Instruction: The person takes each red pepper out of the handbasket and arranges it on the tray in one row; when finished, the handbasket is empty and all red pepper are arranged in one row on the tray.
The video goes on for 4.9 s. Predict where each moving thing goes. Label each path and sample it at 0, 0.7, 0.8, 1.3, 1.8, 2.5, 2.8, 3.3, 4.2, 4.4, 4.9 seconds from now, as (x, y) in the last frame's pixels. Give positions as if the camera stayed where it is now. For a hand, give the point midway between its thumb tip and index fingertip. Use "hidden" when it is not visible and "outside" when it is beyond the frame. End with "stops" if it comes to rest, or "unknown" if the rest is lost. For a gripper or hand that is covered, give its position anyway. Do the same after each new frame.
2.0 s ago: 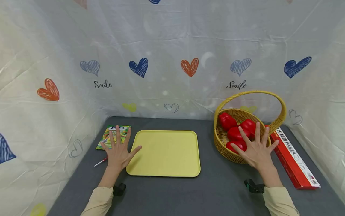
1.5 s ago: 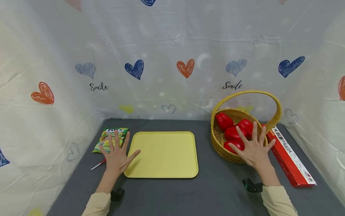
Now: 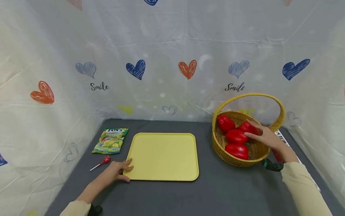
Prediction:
red bell pepper: (247, 128) (247, 128) (247, 128) (247, 128) (247, 126) (246, 122) (246, 122) (246, 123) (226, 134) (216, 134) (194, 135)
right hand: (245, 127) (243, 124) (244, 125) (246, 127) (247, 126) (250, 122) (251, 122) (253, 122) (232, 132) (223, 133) (199, 134)

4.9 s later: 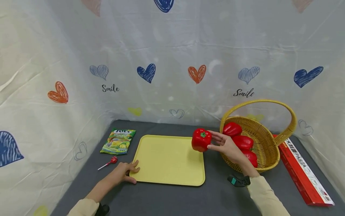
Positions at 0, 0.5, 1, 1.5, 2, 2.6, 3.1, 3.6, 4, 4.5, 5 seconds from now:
red bell pepper: (201, 140) (184, 140) (167, 135) (153, 134) (148, 134) stops
right hand: (207, 139) (188, 137) (172, 134) (157, 132) (151, 132) (149, 131) (149, 131) (149, 132) (151, 130) (165, 133) (206, 139)

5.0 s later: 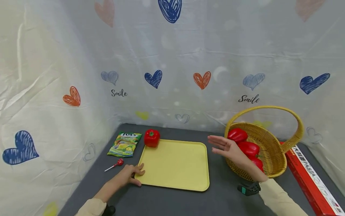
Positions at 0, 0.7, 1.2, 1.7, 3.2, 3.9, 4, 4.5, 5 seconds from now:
red bell pepper: (249, 149) (249, 149) (249, 149) (249, 149) (237, 146) (242, 145) (243, 144) (244, 145) (227, 149)
right hand: (210, 144) (259, 149) (252, 139) unknown

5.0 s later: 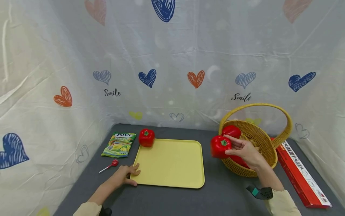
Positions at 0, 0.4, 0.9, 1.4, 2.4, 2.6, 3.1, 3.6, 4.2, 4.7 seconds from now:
red bell pepper: (221, 146) (208, 147) (194, 144) (183, 142) (162, 140) stops
right hand: (224, 144) (210, 143) (196, 141) (183, 139) (162, 137) (161, 137) (162, 136) (184, 137) (227, 147) (245, 140)

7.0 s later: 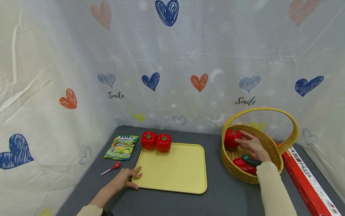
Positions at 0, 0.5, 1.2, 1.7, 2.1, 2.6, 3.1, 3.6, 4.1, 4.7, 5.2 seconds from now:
red bell pepper: (233, 139) (233, 140) (233, 143) (235, 143) (227, 148) (209, 146) (202, 145) (195, 143) (188, 143) (180, 143) (179, 143)
right hand: (237, 135) (237, 137) (238, 140) (239, 140) (230, 144) (213, 143) (205, 141) (197, 139) (191, 139) (182, 140) (181, 140)

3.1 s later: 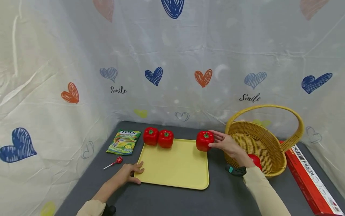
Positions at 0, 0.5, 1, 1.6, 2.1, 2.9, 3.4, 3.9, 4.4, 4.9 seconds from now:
red bell pepper: (205, 141) (198, 139) (191, 139) (182, 139) stops
red bell pepper: (254, 161) (254, 161) (254, 161) (254, 161) (254, 161) (254, 161) (254, 161) (246, 155) (245, 152) (243, 152)
right hand: (208, 138) (200, 136) (193, 136) (185, 136) (183, 136) (210, 142) (255, 153) (248, 150) (250, 143) (249, 147)

